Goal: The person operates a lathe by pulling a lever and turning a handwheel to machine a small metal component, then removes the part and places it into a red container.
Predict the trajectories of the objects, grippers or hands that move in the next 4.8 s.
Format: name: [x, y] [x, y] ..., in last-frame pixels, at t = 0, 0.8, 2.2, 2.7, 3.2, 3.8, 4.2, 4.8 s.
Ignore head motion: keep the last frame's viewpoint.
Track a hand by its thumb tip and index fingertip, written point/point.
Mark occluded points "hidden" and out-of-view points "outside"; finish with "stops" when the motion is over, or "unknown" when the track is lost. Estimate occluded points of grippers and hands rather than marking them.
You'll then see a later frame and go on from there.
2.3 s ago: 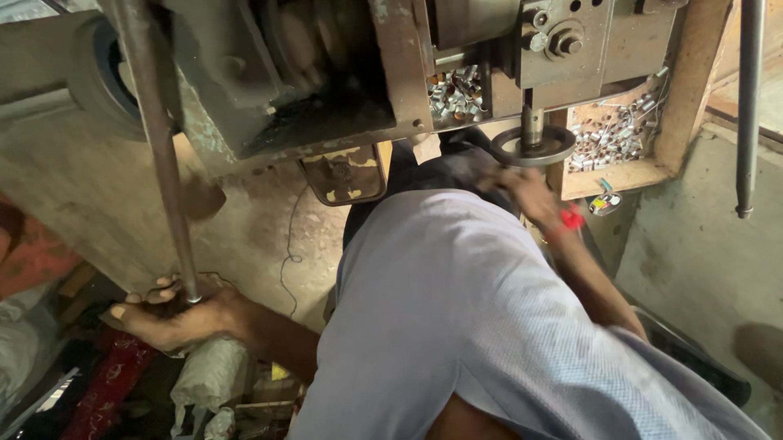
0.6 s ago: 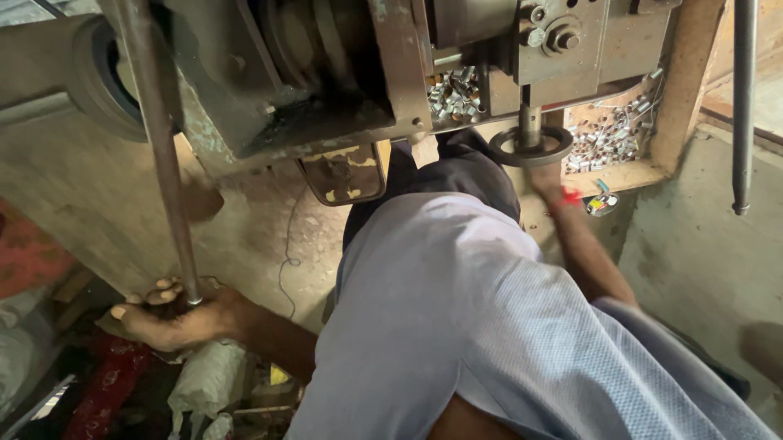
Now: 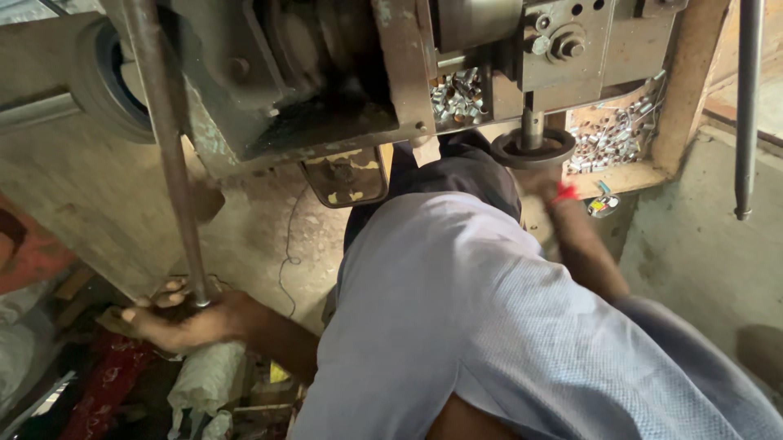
left hand: [148, 311]/[138, 320] [162, 293]/[126, 319] [148, 325]/[114, 332] [160, 292]/[123, 315] [159, 287]/[121, 314] [145, 307]/[132, 304] [122, 319]/[152, 308] [118, 325]/[152, 304]
right hand: [514, 158]/[505, 158] [581, 150]/[543, 152] [518, 157]/[514, 149] [547, 158]/[541, 158] [583, 149]/[547, 142] [574, 142]/[547, 167] [543, 160]/[536, 166] [493, 171]/[488, 165]

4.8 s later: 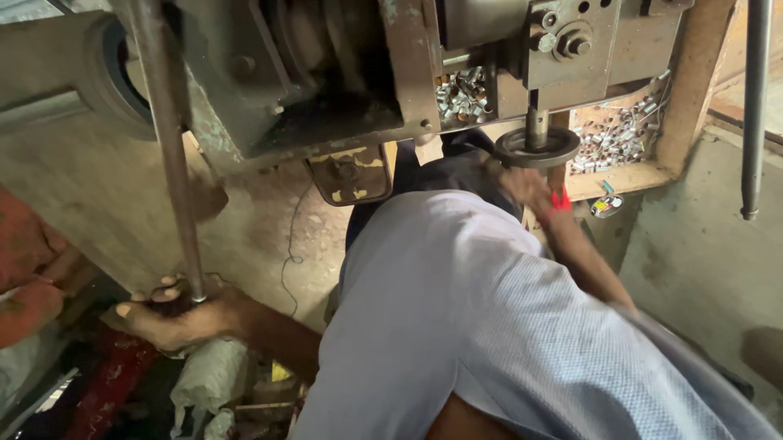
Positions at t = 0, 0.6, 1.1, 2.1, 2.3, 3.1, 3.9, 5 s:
left hand: [122, 317]/[156, 297] [123, 310]/[137, 285] [133, 316]/[157, 289] [187, 279]/[150, 307] [178, 278]/[140, 293] [163, 283]/[120, 307] [180, 287]/[139, 294] [173, 282]/[128, 309]
right hand: [498, 170]/[493, 164] [567, 151]/[540, 158] [607, 138]/[561, 153] [523, 155]/[519, 149] [502, 164]/[501, 159] [593, 141]/[553, 153] [515, 154]/[506, 174] [548, 148]/[538, 149]

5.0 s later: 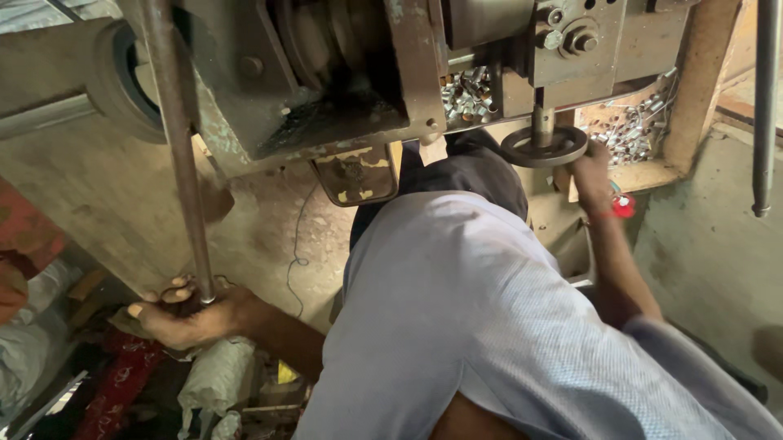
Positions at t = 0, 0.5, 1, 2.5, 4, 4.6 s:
left hand: [180, 283]/[136, 310] [155, 303]/[158, 287] [175, 290]/[128, 306] [165, 292]/[139, 314] [181, 282]/[147, 309] [133, 317]/[156, 301]
right hand: [553, 148]/[543, 149] [599, 142]/[559, 144] [606, 131]/[572, 158] [514, 181]/[513, 180] [507, 173]/[509, 160] [547, 156]/[541, 158]

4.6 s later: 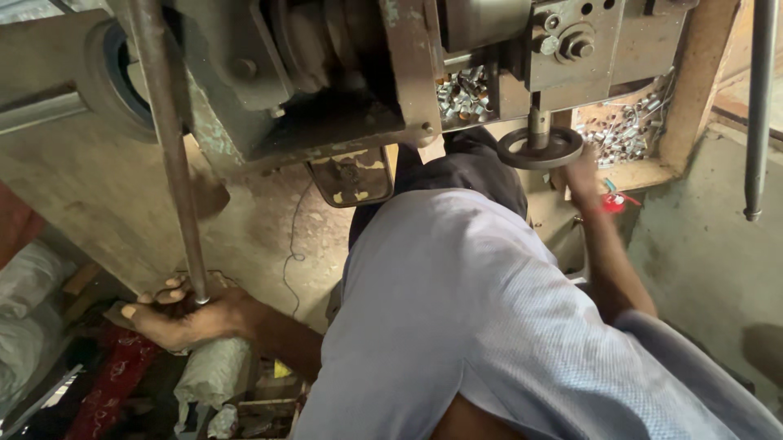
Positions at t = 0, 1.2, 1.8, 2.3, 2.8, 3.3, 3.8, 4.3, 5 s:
left hand: [125, 315]/[149, 298] [133, 315]/[156, 294] [188, 283]/[151, 314] [123, 316]/[154, 300] [161, 292]/[130, 305] [175, 281]/[134, 310] [166, 277]/[126, 303] [164, 281]/[124, 309] [169, 285]/[138, 310]
right hand: [545, 151]/[539, 152] [511, 161]/[510, 164] [534, 153]/[530, 144] [548, 148]/[539, 135] [596, 142]/[555, 138] [588, 140]/[548, 159] [546, 178]/[538, 182] [516, 171]/[513, 170] [587, 144]/[552, 141]

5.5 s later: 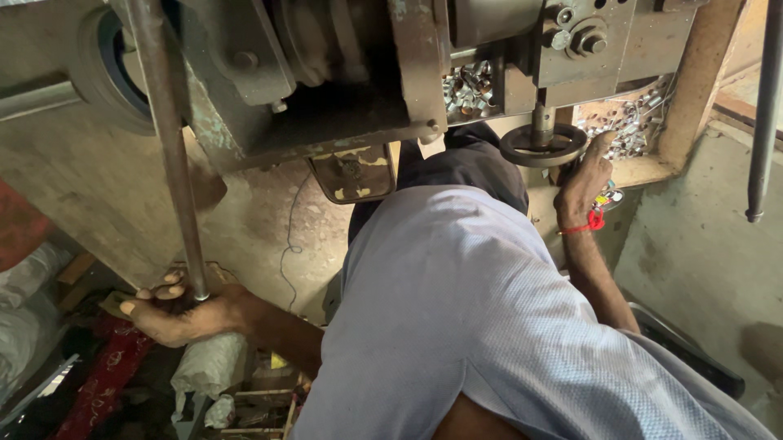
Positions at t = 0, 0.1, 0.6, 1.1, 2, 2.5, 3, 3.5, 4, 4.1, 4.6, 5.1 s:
left hand: [155, 281]/[115, 302] [167, 278]/[130, 307] [169, 277]/[137, 304] [158, 281]/[121, 303] [155, 284]/[123, 305] [165, 279]/[127, 304] [162, 280]/[126, 305] [162, 278]/[126, 305] [116, 314]/[145, 302] [168, 291]/[139, 306] [138, 305]/[160, 292] [164, 278]/[123, 301]
right hand: [613, 134]/[565, 141] [602, 133]/[560, 144] [560, 168]/[548, 163] [516, 159]/[507, 154] [605, 137]/[560, 139] [567, 148]/[543, 160] [532, 180]/[517, 177] [517, 175]/[509, 171] [549, 153]/[533, 171] [583, 146]/[548, 145] [615, 137]/[562, 138] [519, 152]/[517, 142]

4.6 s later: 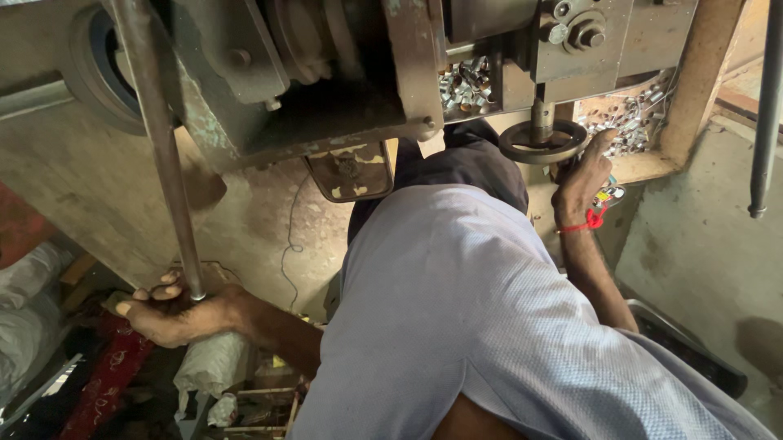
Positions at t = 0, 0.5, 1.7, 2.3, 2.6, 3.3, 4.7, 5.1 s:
left hand: [138, 303]/[160, 290] [164, 276]/[122, 299] [116, 312]/[140, 297] [115, 309]/[148, 297] [122, 307]/[154, 295] [182, 279]/[160, 301] [124, 313]/[152, 294] [136, 301]/[127, 292]
right hand: [616, 134]/[563, 135] [520, 150]/[518, 139] [521, 161]/[515, 170] [610, 133]/[558, 136] [551, 146]/[526, 164] [532, 151]/[520, 143] [610, 132]/[557, 139] [512, 149]/[511, 141]

